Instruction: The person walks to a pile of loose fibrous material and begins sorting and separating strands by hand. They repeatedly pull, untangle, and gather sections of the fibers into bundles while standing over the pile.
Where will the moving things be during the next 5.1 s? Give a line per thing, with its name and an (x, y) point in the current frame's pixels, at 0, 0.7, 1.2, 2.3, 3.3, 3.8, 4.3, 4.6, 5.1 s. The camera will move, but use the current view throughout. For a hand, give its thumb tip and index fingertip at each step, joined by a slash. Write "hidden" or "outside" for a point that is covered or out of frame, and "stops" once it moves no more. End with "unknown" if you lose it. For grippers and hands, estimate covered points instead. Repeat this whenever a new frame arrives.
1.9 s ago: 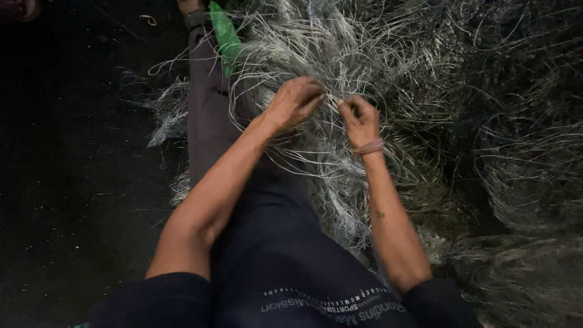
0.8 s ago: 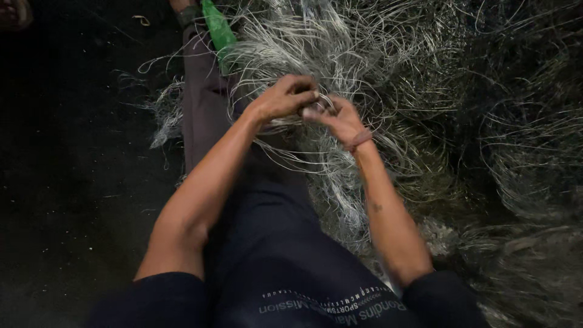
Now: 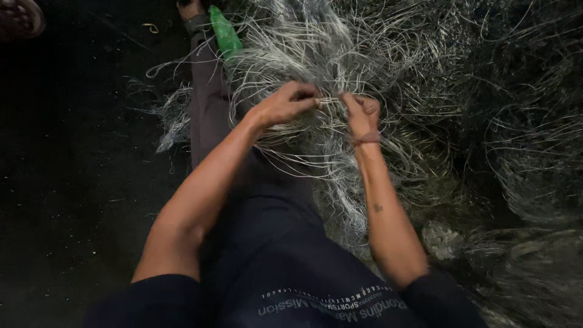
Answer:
tangled bundle of silvery strands: (317, 87) (313, 70) (321, 66) (311, 93) (326, 93) (321, 88) (320, 80) (315, 77) (334, 80)
left hand: (318, 109)/(321, 109) (322, 98)/(322, 103) (332, 100)/(332, 98) (333, 116)/(332, 111) (332, 114)/(334, 115) (325, 110)/(328, 112) (327, 103)/(329, 94) (331, 103)/(331, 97) (327, 98)/(328, 98)
right hand: (344, 94)/(347, 110) (330, 78)/(337, 91) (352, 63)/(348, 78) (347, 101)/(353, 110) (355, 91)/(360, 103) (343, 88)/(348, 104) (343, 90)/(351, 103) (349, 94)/(352, 102) (339, 88)/(352, 96)

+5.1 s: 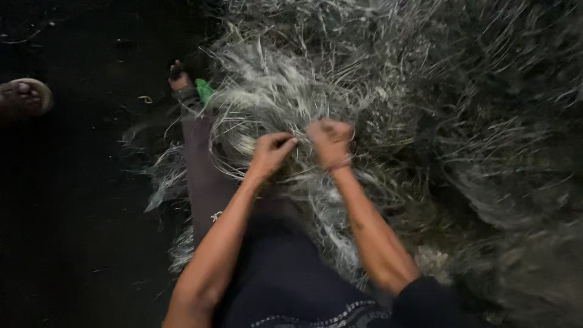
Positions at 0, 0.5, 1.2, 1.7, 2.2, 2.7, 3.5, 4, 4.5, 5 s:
tangled bundle of silvery strands: (291, 123) (288, 127) (277, 109) (270, 115) (279, 123) (278, 92) (289, 122) (285, 140) (280, 139) (287, 140)
left hand: (286, 137)/(288, 138) (289, 147)/(290, 147) (286, 137)/(288, 133) (281, 130)/(283, 131) (282, 142)/(283, 142) (276, 105)/(278, 104) (271, 104)/(273, 107) (262, 145)/(265, 146) (250, 151)/(254, 150) (278, 133)/(281, 131)
right hand: (297, 129)/(310, 136) (303, 134)/(310, 141) (296, 133)/(302, 135) (293, 128)/(297, 130) (315, 121)/(322, 134) (333, 92)/(357, 84) (317, 128)/(319, 133) (304, 162)/(318, 149) (275, 166)/(281, 152) (301, 156)/(311, 168)

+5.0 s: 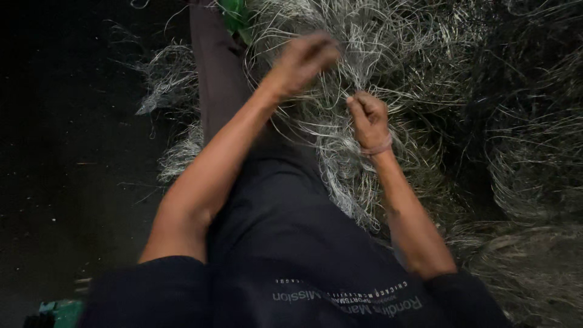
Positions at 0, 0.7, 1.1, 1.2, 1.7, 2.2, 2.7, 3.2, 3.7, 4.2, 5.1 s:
tangled bundle of silvery strands: (342, 71) (350, 58) (343, 55) (343, 76) (337, 34) (331, 36) (336, 58) (342, 60) (342, 59) (339, 52) (342, 48)
left hand: (336, 59)/(338, 56) (360, 84)/(351, 87) (349, 95)/(351, 89) (345, 98)/(344, 95) (347, 72)/(344, 73) (356, 69)/(350, 71) (351, 80)/(350, 76) (351, 84)/(348, 89) (356, 87)/(350, 95) (355, 86)/(349, 89) (358, 78)/(356, 74)
right hand: (351, 96)/(356, 113) (383, 75)/(387, 95) (361, 87)/(364, 97) (355, 86)/(357, 101) (360, 60)/(361, 66) (367, 54)/(368, 59) (358, 73)/(363, 76) (366, 75)/(375, 82) (383, 67)/(387, 82) (375, 68)/(382, 79) (376, 68)/(386, 87)

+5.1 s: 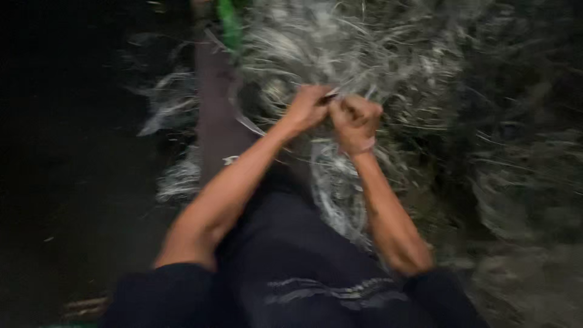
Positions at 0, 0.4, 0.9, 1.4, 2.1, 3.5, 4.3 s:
tangled bundle of silvery strands: (319, 75) (321, 74) (306, 71) (318, 80) (323, 82) (315, 72) (311, 66)
left hand: (333, 101)/(332, 97) (327, 100)/(326, 95) (326, 102)/(318, 102) (326, 100)/(321, 101) (325, 97)/(325, 100) (322, 101)/(318, 105) (324, 95)/(320, 99)
right hand: (350, 92)/(361, 109) (349, 87)/(353, 98) (339, 92)/(344, 110) (354, 90)/(363, 107) (360, 70)/(364, 86) (332, 86)/(341, 103) (333, 86)/(343, 101)

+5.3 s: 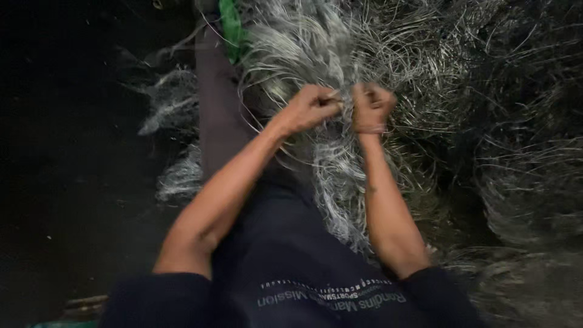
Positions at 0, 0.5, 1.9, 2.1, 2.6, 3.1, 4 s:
tangled bundle of silvery strands: (326, 75) (323, 77) (321, 116) (322, 118) (317, 114) (332, 122) (320, 140)
left hand: (335, 102)/(325, 103) (321, 106)/(316, 103) (288, 150)/(304, 135) (281, 106)/(289, 73) (267, 100)/(272, 83) (287, 110)/(289, 95) (279, 119)/(281, 88)
right hand: (354, 86)/(358, 100) (368, 81)/(372, 91) (313, 168)/(327, 163) (315, 166)/(329, 161) (332, 153)/(349, 155) (346, 153)/(362, 146) (319, 222)/(329, 206)

